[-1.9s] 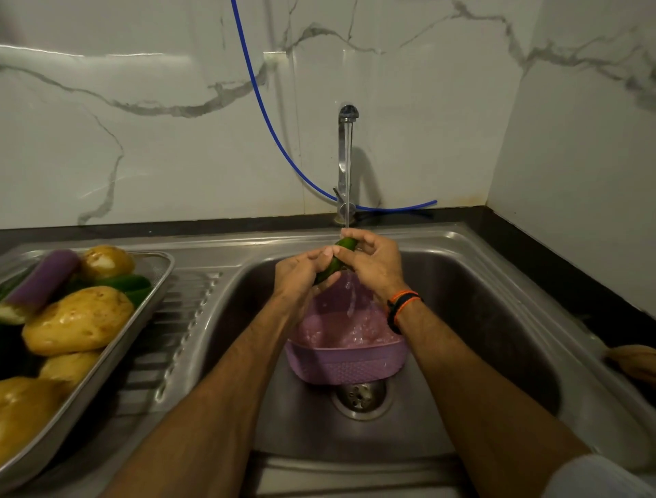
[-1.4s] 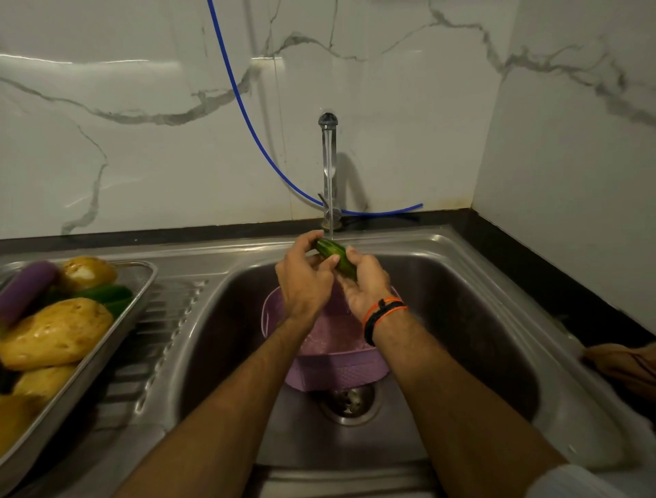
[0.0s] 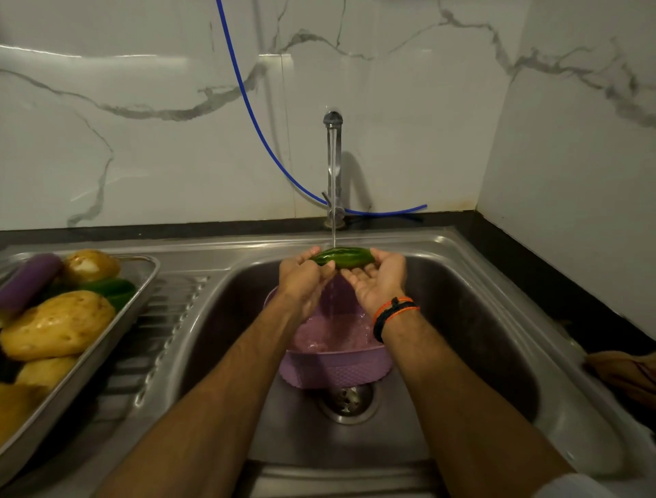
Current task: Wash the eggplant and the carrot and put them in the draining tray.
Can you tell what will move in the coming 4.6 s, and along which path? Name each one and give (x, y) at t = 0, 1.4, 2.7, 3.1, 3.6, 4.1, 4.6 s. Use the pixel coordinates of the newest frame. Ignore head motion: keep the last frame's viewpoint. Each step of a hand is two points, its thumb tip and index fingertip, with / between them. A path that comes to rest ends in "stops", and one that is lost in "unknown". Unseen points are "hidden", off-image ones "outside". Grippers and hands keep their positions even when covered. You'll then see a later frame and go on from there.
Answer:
small green cucumber: (342, 258) (259, 301) (145, 270) outside outside outside outside
left hand: (330, 271)/(322, 251) (273, 294)/(270, 284) (161, 282)/(161, 243) outside outside outside (270, 297)/(260, 280)
right hand: (365, 254)/(355, 249) (299, 313)/(297, 311) (196, 333)/(200, 310) (33, 342)/(40, 302) outside/(16, 290) (45, 328)/(69, 259) (321, 303)/(328, 275)

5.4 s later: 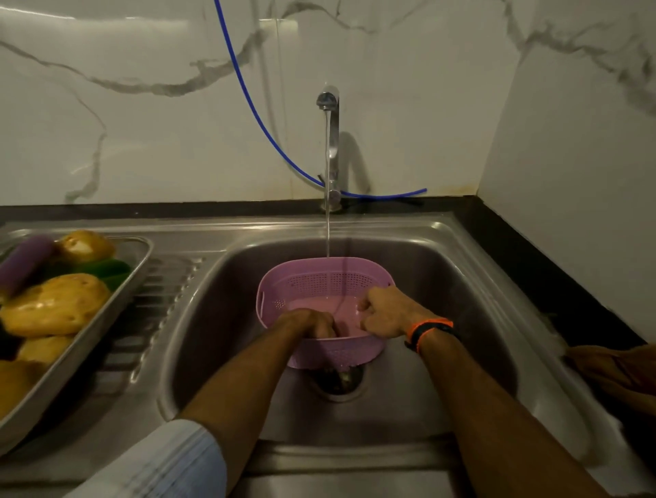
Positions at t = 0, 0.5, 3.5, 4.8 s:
orange carrot: hidden (340, 324) hidden (310, 235)
left hand: (332, 355)/(331, 342) (322, 323)/(317, 322) (295, 241)/(314, 228) unknown
right hand: (360, 320)/(359, 308) (356, 319)/(359, 311) (320, 225)/(310, 238) (300, 227)/(312, 223)

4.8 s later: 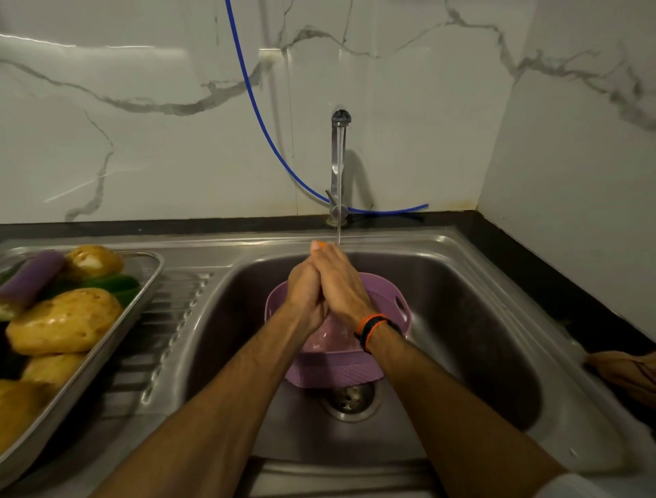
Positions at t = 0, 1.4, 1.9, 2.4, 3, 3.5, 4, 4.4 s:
right hand: (314, 240)/(322, 237) (333, 251)/(334, 245) (336, 253)/(325, 249) (315, 238)/(307, 251) (318, 242)/(313, 252) (322, 242)/(317, 252) (316, 244)/(317, 254) (322, 244)/(315, 251)

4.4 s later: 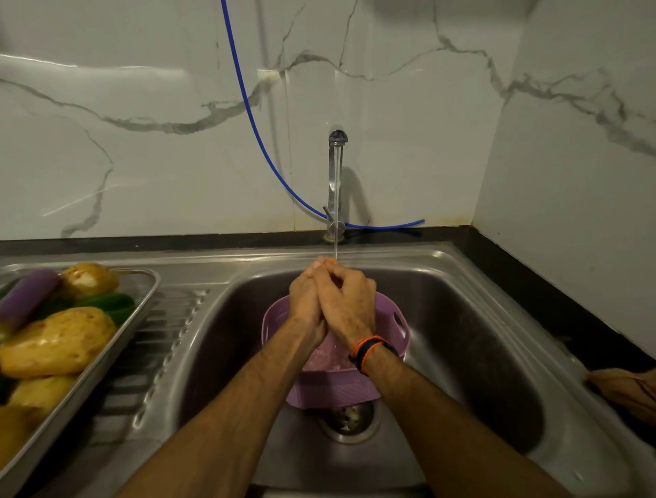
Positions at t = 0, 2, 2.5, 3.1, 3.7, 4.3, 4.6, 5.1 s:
orange carrot: (329, 263) hidden (342, 271) (340, 284) (313, 280) (260, 280) (227, 280) (156, 281)
right hand: (320, 260)/(313, 267) (321, 254)/(318, 264) (336, 260)/(329, 263) (354, 263)/(342, 257) (334, 270)/(320, 264) (284, 367)/(286, 366) (276, 371)/(284, 369) (194, 341)/(200, 316)

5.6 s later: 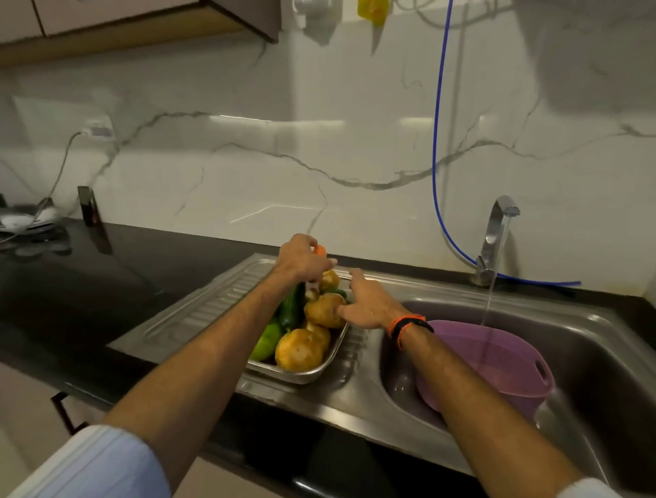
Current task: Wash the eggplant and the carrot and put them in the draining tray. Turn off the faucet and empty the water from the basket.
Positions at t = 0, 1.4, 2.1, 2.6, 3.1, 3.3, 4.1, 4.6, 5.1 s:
orange carrot: (320, 253) (351, 298) stops
purple plastic basket: (486, 368) (486, 368) (486, 368) (486, 368) (483, 369) (480, 368) (504, 307) (510, 284) (514, 283)
left hand: (331, 263)/(313, 240) (452, 351)/(449, 332) (465, 360)/(458, 343) (466, 360)/(459, 343) (437, 351)/(413, 329) (438, 358)/(420, 350) (417, 294)/(444, 313) (431, 318)/(421, 295) (454, 279)/(435, 289)
right hand: (334, 307)/(350, 268) (494, 362)/(493, 342) (484, 271)/(501, 275) (488, 260)/(491, 280) (528, 369)/(549, 369) (515, 371)/(534, 375) (593, 311)/(563, 332) (607, 281)/(582, 296) (562, 300)/(580, 305)

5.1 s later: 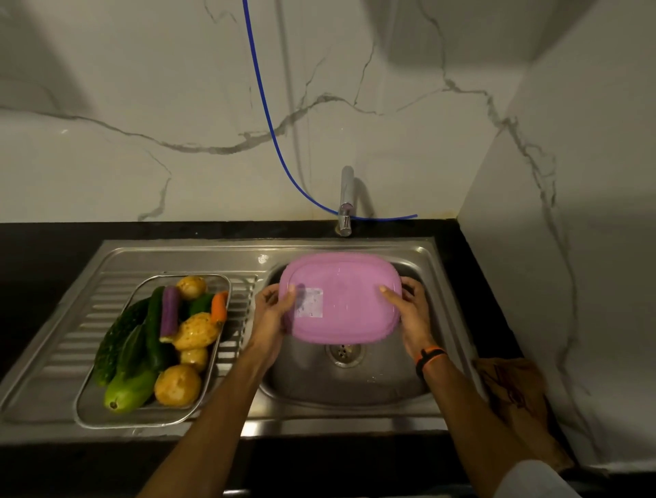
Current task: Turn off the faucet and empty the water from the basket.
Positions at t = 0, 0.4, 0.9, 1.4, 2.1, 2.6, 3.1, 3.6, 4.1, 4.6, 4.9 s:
purple plastic basket: (340, 298) (338, 310) (339, 311) (312, 284) (247, 241) (243, 244) (243, 243) (234, 234) stops
brown cloth: (518, 400) (518, 400) (518, 400) (518, 400) (518, 400) (518, 400) (518, 400) (518, 400) (535, 406) (518, 392) (519, 403)
left hand: (299, 291)/(290, 287) (313, 314)/(296, 295) (314, 318)/(293, 293) (280, 280)/(259, 257) (187, 223)/(178, 205) (180, 225)/(173, 209) (178, 223)/(164, 211) (250, 241)/(239, 223) (452, 354)/(443, 339) (475, 381)/(460, 356) (467, 375)/(458, 352)
right hand: (377, 293)/(394, 283) (375, 299)/(391, 286) (382, 308)/(394, 290) (343, 272)/(357, 255) (244, 215)/(263, 204) (237, 216)/(253, 204) (243, 218)/(258, 207) (293, 253)/(312, 238) (464, 359)/(474, 346) (496, 397)/(497, 365) (502, 415)/(507, 383)

